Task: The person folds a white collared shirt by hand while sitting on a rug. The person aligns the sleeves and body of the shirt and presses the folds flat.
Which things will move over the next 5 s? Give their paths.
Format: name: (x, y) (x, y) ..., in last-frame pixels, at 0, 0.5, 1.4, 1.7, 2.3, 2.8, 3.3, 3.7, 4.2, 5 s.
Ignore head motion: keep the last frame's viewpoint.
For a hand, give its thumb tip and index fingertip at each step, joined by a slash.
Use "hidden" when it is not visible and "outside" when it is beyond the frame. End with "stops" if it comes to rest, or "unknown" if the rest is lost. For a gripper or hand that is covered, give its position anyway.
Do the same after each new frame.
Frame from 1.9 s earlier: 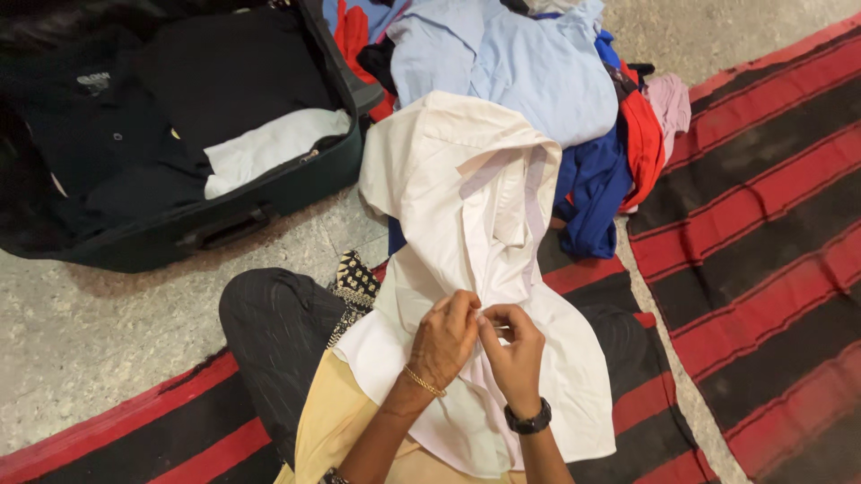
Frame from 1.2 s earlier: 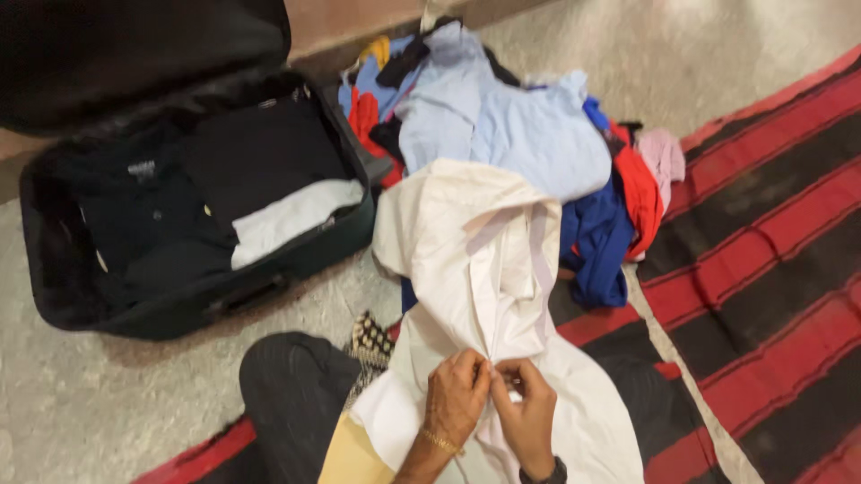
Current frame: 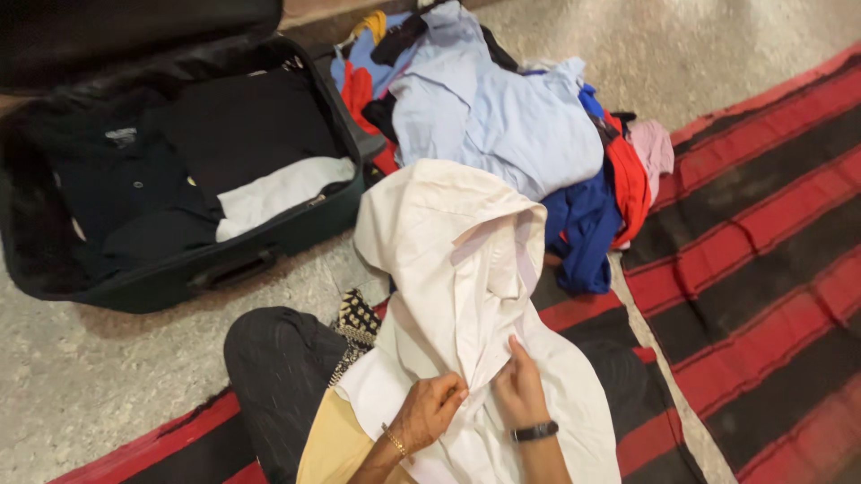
white collared shirt: (474, 331) (460, 341) (464, 326) (462, 323) (462, 316) (467, 319) (464, 327) (465, 323) (464, 320) (463, 314)
left hand: (464, 389)/(458, 392) (424, 343)/(430, 341) (474, 349)/(479, 333) (465, 336)/(461, 321) (446, 325)/(438, 322) (462, 329)/(455, 329) (471, 338)/(465, 338) (466, 333)/(462, 332) stops
right hand: (510, 339)/(500, 330) (499, 337)/(507, 341) (484, 334)/(483, 326) (477, 339)/(472, 330) (513, 323)/(510, 321) (484, 343)/(488, 335) (483, 347)/(489, 338) (476, 349)/(481, 345) (473, 340)/(478, 329) (475, 337)/(479, 328)

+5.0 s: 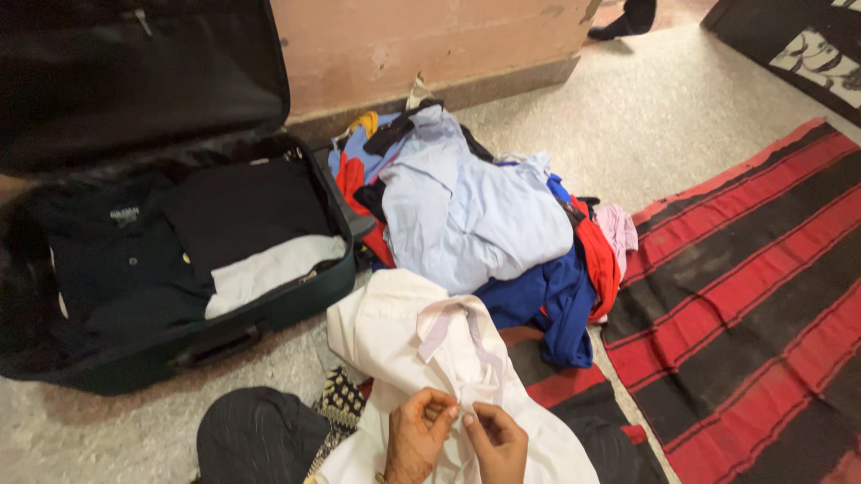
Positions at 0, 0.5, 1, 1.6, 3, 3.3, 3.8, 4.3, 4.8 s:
white collared shirt: (455, 393) (451, 385) (462, 393) (467, 397) (455, 406) (450, 409) (453, 416) (452, 411) (457, 416)
left hand: (456, 407)/(453, 407) (455, 413)/(452, 408) (460, 408)/(456, 407) (464, 406)/(460, 401) (442, 413)/(431, 406) (447, 433)/(433, 417) (409, 375)/(415, 383) (438, 360)/(429, 353) (455, 405)/(458, 383)
right hand: (467, 418)/(471, 409) (466, 422)/(470, 411) (472, 424)/(476, 411) (480, 417)/(481, 408) (468, 421)/(461, 410) (495, 409)/(484, 410) (496, 398)/(493, 394) (457, 401)/(456, 397) (469, 401)/(472, 399)

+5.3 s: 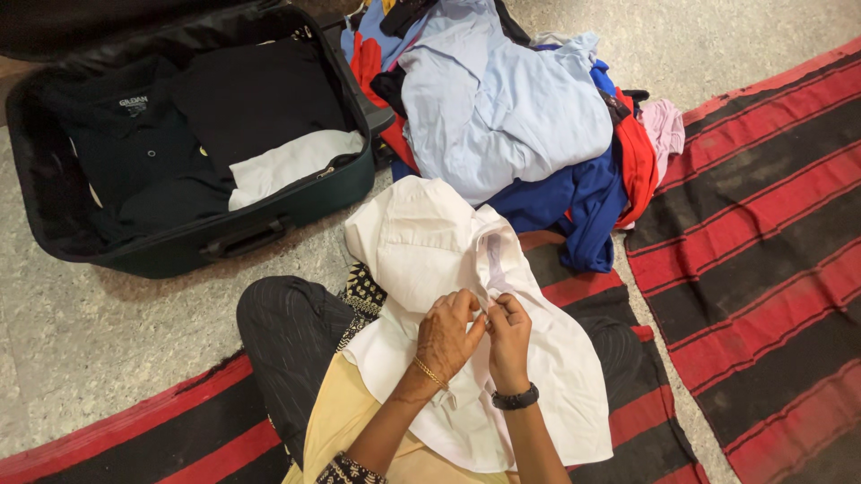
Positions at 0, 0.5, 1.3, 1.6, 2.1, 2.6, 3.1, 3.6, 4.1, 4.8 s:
left hand: (483, 316)/(472, 307) (486, 316)/(474, 310) (473, 296)/(465, 297) (472, 299)/(467, 299) (469, 301)/(464, 300) (471, 304)/(467, 298) (468, 297)/(464, 298) (462, 296)/(466, 297) (464, 306)/(467, 305) (464, 319)/(473, 304)
right hand: (492, 302)/(490, 303) (493, 305)/(490, 301) (489, 306)/(488, 295) (486, 306)/(484, 296) (485, 306)/(481, 297) (480, 307)/(482, 304) (472, 310)/(475, 301) (469, 311)/(477, 305) (476, 314)/(477, 311) (481, 325)/(484, 322)

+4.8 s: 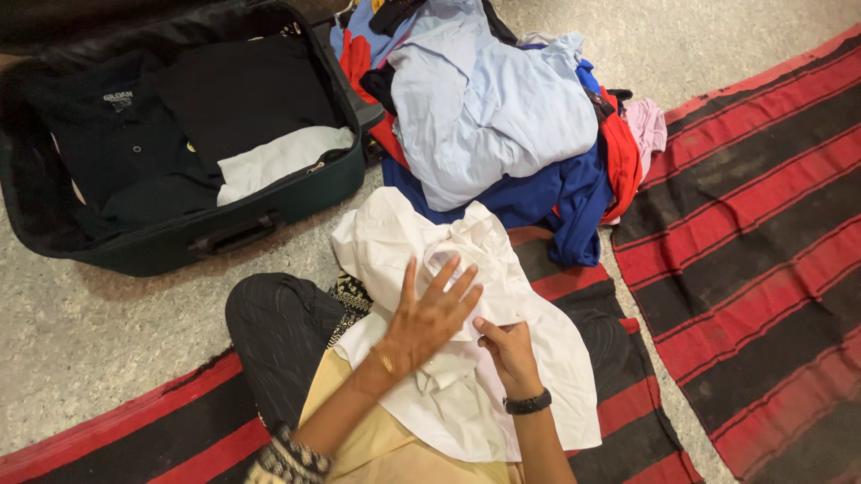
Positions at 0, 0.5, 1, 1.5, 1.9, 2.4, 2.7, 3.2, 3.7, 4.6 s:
left hand: (458, 311)/(467, 296) (430, 319)/(419, 308) (448, 317)/(439, 315) (455, 318)/(445, 315) (454, 323)/(447, 321) (458, 327)/(448, 317) (451, 321)/(443, 314) (452, 323)/(448, 318) (455, 325)/(441, 316) (455, 325)/(450, 317)
right hand: (475, 318)/(478, 315) (476, 332)/(480, 334) (458, 321)/(459, 323) (479, 326)/(472, 318) (481, 331)/(473, 317) (487, 337)/(472, 312) (474, 342)/(465, 319) (466, 324)/(464, 308) (464, 328)/(469, 312) (466, 330)/(471, 321)

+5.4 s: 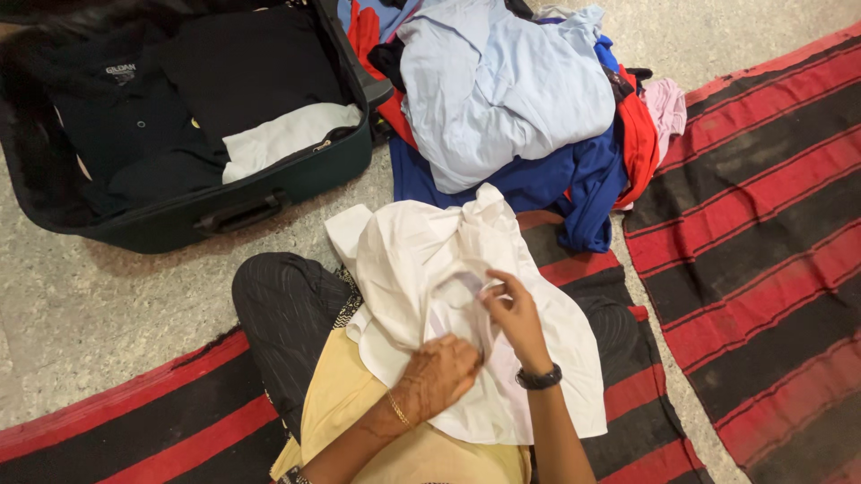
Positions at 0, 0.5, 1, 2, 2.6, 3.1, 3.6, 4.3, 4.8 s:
left hand: (477, 370)/(472, 361) (484, 353)/(489, 336) (497, 321)/(500, 278) (453, 263)/(451, 274) (489, 297)/(487, 297) (439, 295)/(448, 299) (441, 306)/(439, 296) (446, 286)/(457, 290) (432, 315)/(443, 306)
right hand: (485, 299)/(487, 277) (493, 310)/(491, 266) (516, 307)/(513, 275) (522, 315)/(517, 296) (504, 316)/(498, 279) (511, 298)/(502, 269) (510, 298)/(497, 276) (502, 289)/(483, 264) (542, 257)/(530, 230)

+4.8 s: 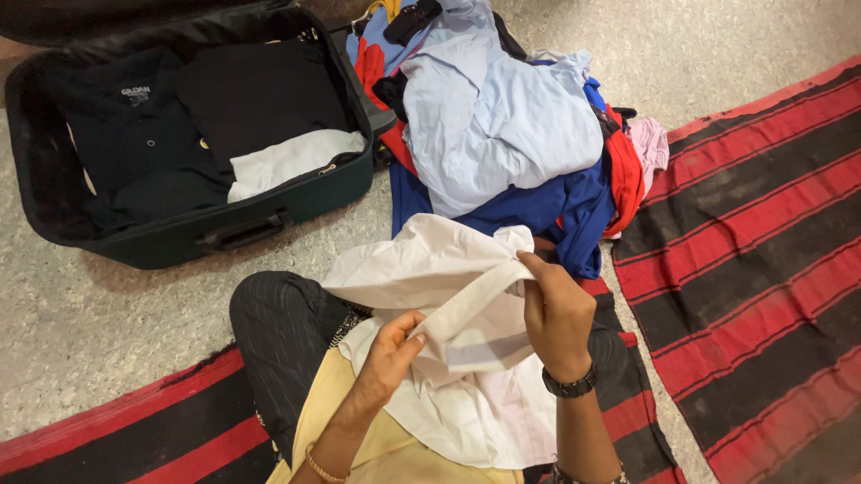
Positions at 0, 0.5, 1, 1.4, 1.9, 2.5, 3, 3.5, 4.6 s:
white collared shirt: (451, 339) (451, 341) (436, 341) (428, 342) (423, 345) (412, 349) (459, 351) (472, 206) (468, 192)
left hand: (426, 336)/(437, 327) (407, 297)/(409, 284) (321, 323)/(317, 305) (236, 321)/(209, 332) (278, 304)/(251, 307) (214, 297)/(212, 312) (238, 347)/(247, 343) (403, 111)/(386, 33) (327, 268)/(322, 251)
right hand: (534, 279)/(523, 253) (507, 346)/(488, 307) (464, 311)/(459, 260) (558, 289)/(557, 277) (542, 296)/(546, 287) (488, 312)/(480, 288) (706, 361)/(696, 330) (771, 101)/(825, 60) (515, 350)/(521, 329)

